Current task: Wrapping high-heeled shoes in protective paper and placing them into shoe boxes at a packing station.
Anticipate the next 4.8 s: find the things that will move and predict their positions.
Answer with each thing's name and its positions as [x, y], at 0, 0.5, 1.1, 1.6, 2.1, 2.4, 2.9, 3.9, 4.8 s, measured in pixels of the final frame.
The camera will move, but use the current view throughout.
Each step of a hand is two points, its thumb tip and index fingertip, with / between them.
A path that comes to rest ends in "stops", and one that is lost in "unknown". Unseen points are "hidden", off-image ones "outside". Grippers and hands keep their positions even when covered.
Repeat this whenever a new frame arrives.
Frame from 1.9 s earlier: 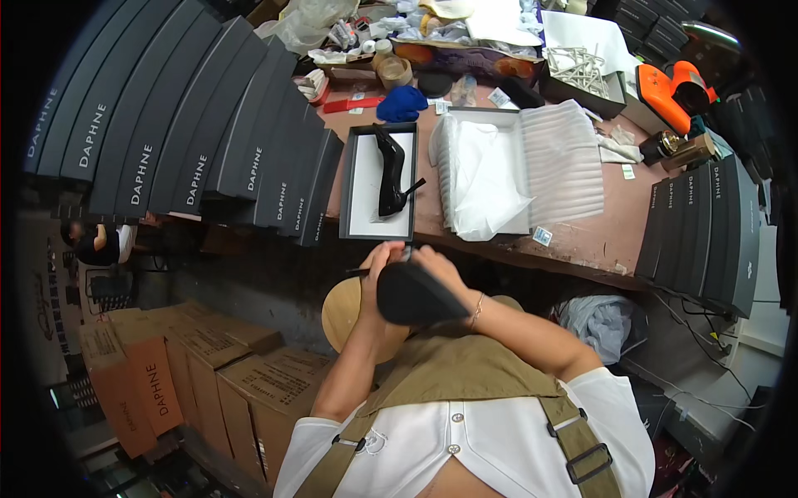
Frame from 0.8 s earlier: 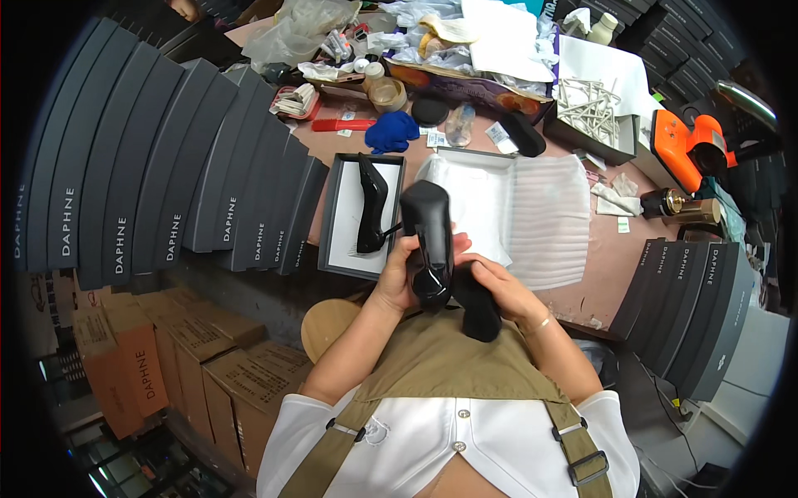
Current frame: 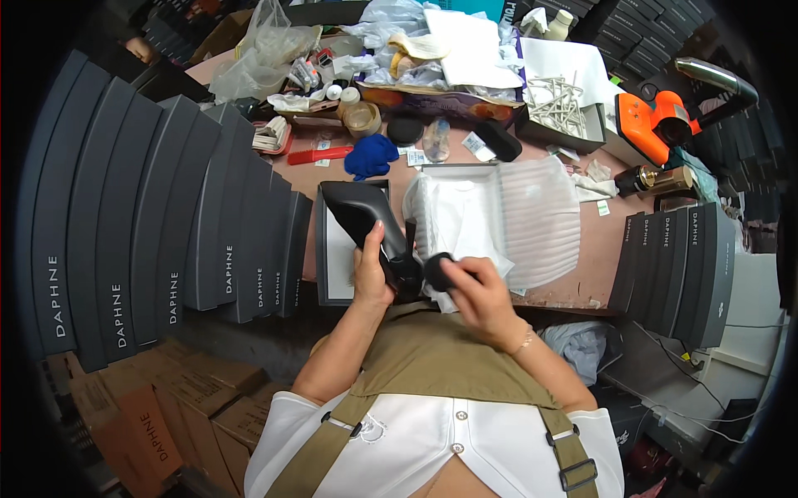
black patent high-heeled shoe: [378, 234] [384, 235] [410, 241] [421, 278] [408, 268] [407, 265] [397, 249] [492, 358] [675, 376]
black polishing pad: [439, 270] [423, 292] [441, 277] [439, 311] [460, 305] [438, 288] [428, 282] [563, 183] [563, 183]
left hand: [372, 222]/[399, 231] [374, 217]/[400, 224] [406, 230]/[426, 237] [409, 258]/[436, 273] [402, 253]/[423, 264] [406, 252]/[420, 259] [388, 241]/[416, 246] [477, 361]/[505, 334] [466, 402]/[469, 387]
right hand: [453, 293]/[445, 265] [441, 309]/[426, 290] [453, 293]/[449, 271] [457, 330]/[449, 314] [474, 316]/[471, 297] [451, 307]/[443, 286] [444, 300]/[437, 277] [497, 378]/[499, 349] [620, 353]/[641, 346]

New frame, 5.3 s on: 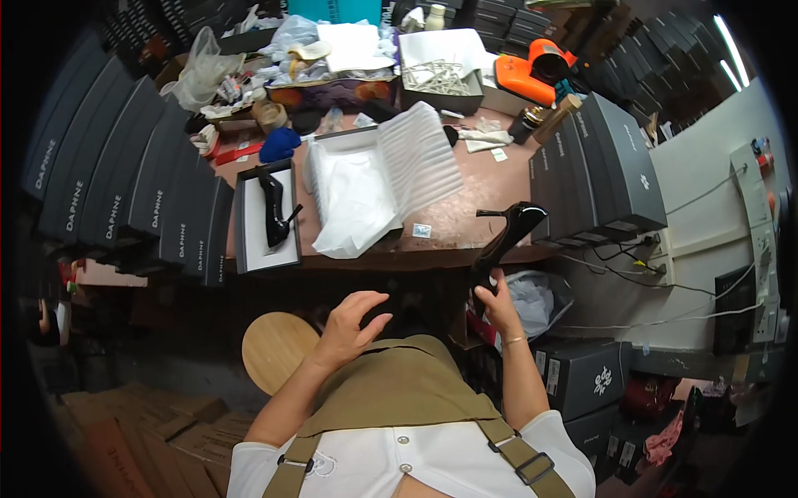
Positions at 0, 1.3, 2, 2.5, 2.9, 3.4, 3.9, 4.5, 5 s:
black patent high-heeled shoe: [503, 247] [456, 247] [343, 229] [333, 176] [299, 174] [304, 183] [318, 196] [320, 188] [323, 181]
left hand: [386, 317]/[383, 296] [363, 312]/[362, 284] [302, 258]/[288, 240] [332, 190]/[328, 179] [307, 188]/[301, 173] [303, 205]/[296, 176] [252, 215]/[263, 212] [238, 187]/[255, 182] [246, 166]/[259, 161]
right hand: [475, 289]/[481, 270] [430, 315]/[433, 277] [365, 287]/[352, 251] [361, 225]/[344, 199] [344, 151]/[339, 148] [323, 157]/[320, 154] [366, 146]/[353, 148] [383, 153]/[368, 147] [388, 170]/[379, 160]

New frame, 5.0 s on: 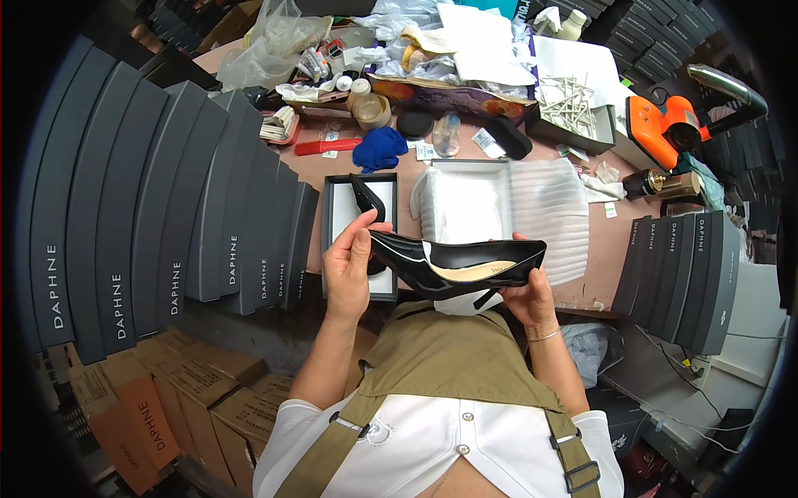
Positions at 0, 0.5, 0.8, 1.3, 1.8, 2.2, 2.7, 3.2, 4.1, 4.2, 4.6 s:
black patent high-heeled shoe: [459, 266] [423, 256] [415, 260] [443, 286] [528, 248] [602, 261] [520, 279] [564, 274] [552, 247] [525, 260] [480, 212]
white protective shoe bag: [466, 222] [466, 222] [466, 222] [466, 222] [466, 222] [489, 222] [435, 273] [420, 200] [521, 171] [525, 176] [478, 191]
left hand: [361, 230]/[374, 214] [341, 204]/[361, 180] [352, 216]/[348, 185] [434, 263]/[406, 193] [458, 184]/[450, 169] [457, 192]/[469, 182] [397, 288]/[392, 273] [349, 140]/[357, 126] [495, 236]/[504, 223] [491, 239]/[507, 222] [503, 286]/[519, 268]
right hand: [533, 271]/[516, 233] [464, 318]/[482, 262] [449, 320]/[473, 255] [445, 347]/[442, 279] [513, 319]/[520, 284] [622, 325]/[579, 288] [527, 304]/[524, 298] [596, 297]/[564, 284] [560, 259]/[537, 242] [516, 257]/[508, 236] [473, 258]/[470, 238]

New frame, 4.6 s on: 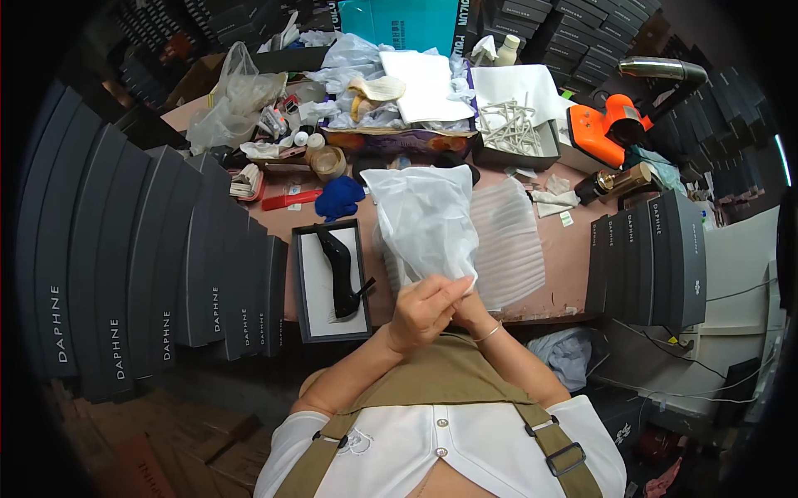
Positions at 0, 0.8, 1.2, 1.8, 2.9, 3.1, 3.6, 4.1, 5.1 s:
black patent high-heeled shoe: [430, 243] [347, 237] [493, 315] [543, 254] [415, 266] stops
black patent high-heeled shoe: [339, 270] [339, 270] [339, 270] [339, 270] [339, 270] [339, 270] [333, 271] [366, 268] [453, 283]
white protective shoe bag: [425, 224] [344, 213] [494, 310] [538, 258] [386, 268] stops
white protective shoe bag: [431, 295] [431, 295] [431, 295] [426, 287] [330, 345] [315, 382] [308, 367] [298, 342] [404, 244]
left hand: [461, 305]/[471, 286] [367, 269]/[329, 248] [447, 331]/[462, 303] [428, 298]/[434, 294] [303, 341]/[288, 335] [295, 395]/[290, 385] [290, 368]/[288, 355] [282, 308]/[274, 303] [437, 293]/[452, 274]
right hand: [435, 287]/[430, 269] [437, 277]/[450, 228] [504, 300]/[490, 296] [553, 266]/[538, 248] [353, 357]/[346, 354] [326, 335]/[325, 323] [355, 323]/[349, 283] [409, 288]/[399, 279] [469, 270]/[448, 261]

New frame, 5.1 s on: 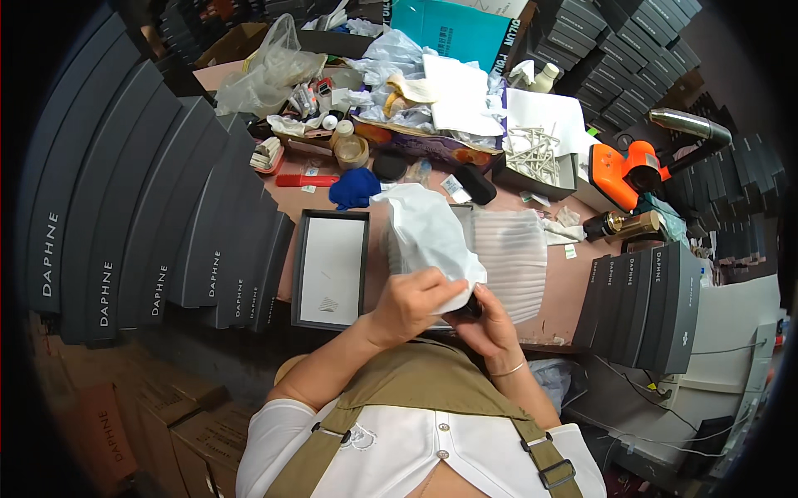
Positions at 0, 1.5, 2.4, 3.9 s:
black patent high-heeled shoe: [459, 293] [500, 273] [558, 271] hidden
white protective shoe bag: [429, 243] [496, 276] [553, 275] hidden
gray Daphne box lid: [332, 269] [332, 269] [332, 269] [443, 270]
ribbed white wrapping sheet: [510, 261] [510, 261] [494, 265] [406, 258]
left hand: [445, 299]/[464, 283] [391, 305]/[390, 317] [453, 282]/[452, 251] [411, 293]/[388, 268]
right hand: [478, 282]/[458, 270] [517, 281]/[501, 273] [564, 296]/[551, 276] [479, 272]/[478, 267]

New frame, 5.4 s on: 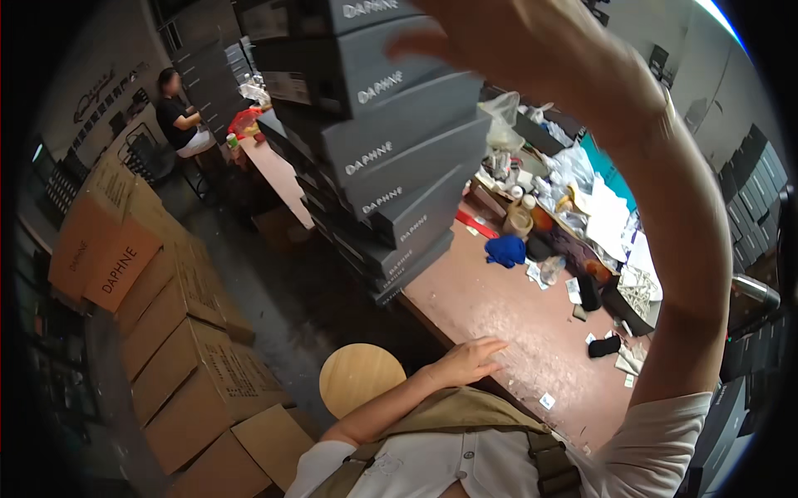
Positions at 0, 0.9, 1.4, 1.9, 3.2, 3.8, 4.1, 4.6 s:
gray Daphne box lid: hidden hidden [511, 339] [535, 342] [449, 303] stops
gray shoe box base: hidden hidden [518, 358] [542, 335] stops
ribbed white wrapping sheet: hidden hidden hidden hidden [516, 307] [491, 298] [491, 298] [533, 318]
small white paper tag: hidden hidden hidden hidden [560, 318] [512, 339] [510, 338] hidden
shoe in white wrapping: hidden hidden hidden hidden [531, 321] [531, 321] [531, 329] [549, 364]
left hand: [508, 366]/[515, 343] [500, 347]/[505, 323] [488, 326]/[488, 333] [502, 331]/[500, 327] [507, 325]/[504, 313] [514, 325]/[517, 324] [514, 322]/[516, 324] [533, 350]/[542, 324]

